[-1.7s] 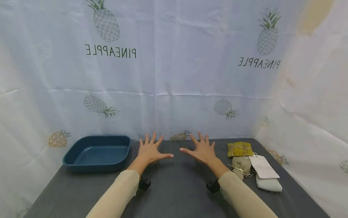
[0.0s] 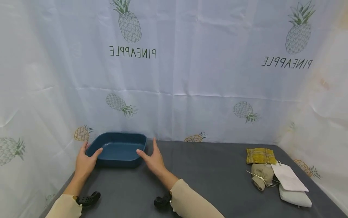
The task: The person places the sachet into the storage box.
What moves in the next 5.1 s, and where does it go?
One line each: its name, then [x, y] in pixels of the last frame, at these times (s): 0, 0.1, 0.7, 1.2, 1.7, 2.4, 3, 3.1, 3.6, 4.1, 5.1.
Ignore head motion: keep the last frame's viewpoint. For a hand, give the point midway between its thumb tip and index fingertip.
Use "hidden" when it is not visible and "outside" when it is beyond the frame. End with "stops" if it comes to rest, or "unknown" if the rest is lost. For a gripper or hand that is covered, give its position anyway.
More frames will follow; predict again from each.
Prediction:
blue plastic storage box: [116, 150] [117, 150] [129, 150] [144, 151] [157, 152] [184, 152] [191, 151] stops
beige drawstring sachet: [262, 175] [262, 175] [262, 175] [262, 175] [262, 175] [262, 175] [262, 175] [262, 175] [262, 175] [254, 168] [241, 170]
left hand: [89, 146] [90, 146] [106, 149] unknown
right hand: [145, 144] [145, 146] [153, 149] [168, 150] [182, 151] [210, 152] [217, 152] [218, 152] [227, 155] [247, 163] [233, 169]

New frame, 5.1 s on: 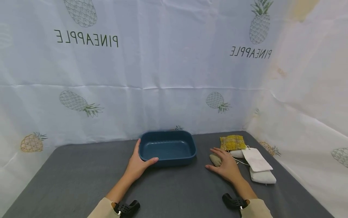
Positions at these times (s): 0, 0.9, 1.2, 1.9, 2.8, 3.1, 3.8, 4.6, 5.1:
beige drawstring sachet: [217, 160] [215, 159] [213, 158] [197, 136] [181, 135] [178, 139] [175, 143] [177, 146] [181, 148]
right hand: [210, 160] [209, 162] [208, 160] [190, 138] [175, 138] [174, 142] [171, 146] [170, 144] [184, 134]

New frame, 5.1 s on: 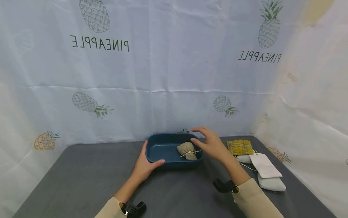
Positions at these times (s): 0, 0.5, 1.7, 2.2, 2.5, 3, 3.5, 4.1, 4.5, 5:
yellow patterned sachet: [240, 147] [240, 147] [234, 145] [233, 146] [229, 146] [220, 148] [214, 151] [219, 147] [215, 138] [192, 135]
right hand: [191, 137] [209, 133] [234, 142] [233, 146] [230, 146] [221, 151] [211, 152] [215, 149] [210, 137] [187, 136]

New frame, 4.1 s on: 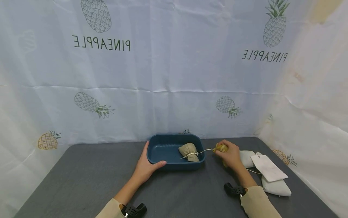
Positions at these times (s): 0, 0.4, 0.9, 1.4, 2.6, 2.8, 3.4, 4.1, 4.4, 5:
yellow patterned sachet: [221, 148] [217, 139] [194, 136] [175, 147] [176, 154] stops
small white drawstring sachet: [247, 158] [247, 158] [247, 158] [247, 158] [247, 158] [247, 158] [247, 158] [247, 158] [244, 154] [230, 157]
right hand: [218, 150] [213, 138] [189, 137] [171, 148] [173, 142] [183, 139] [219, 142] [235, 147] [242, 151] [229, 151]

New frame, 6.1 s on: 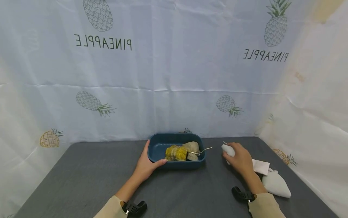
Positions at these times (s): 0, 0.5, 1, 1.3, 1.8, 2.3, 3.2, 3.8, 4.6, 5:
small white drawstring sachet: [228, 151] [223, 151] [213, 158] [212, 158] [216, 157] [227, 144] [190, 133] [167, 145] stops
right hand: [228, 150] [221, 149] [208, 160] [206, 159] [212, 159] [223, 141] [184, 135] [164, 149] [170, 141] [206, 133]

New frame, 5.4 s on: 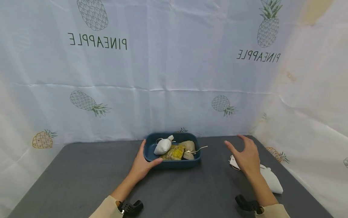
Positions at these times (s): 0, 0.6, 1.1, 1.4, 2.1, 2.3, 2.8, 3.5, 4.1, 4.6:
flat pale pink sachet: [235, 162] [237, 162] [228, 160] [227, 159] [229, 159] [231, 160] [220, 149] [183, 136] [177, 140] [177, 146]
right hand: [234, 139] [243, 151] [226, 154] [224, 156] [223, 157] [224, 162] [213, 150] [180, 141] [173, 145] [175, 140]

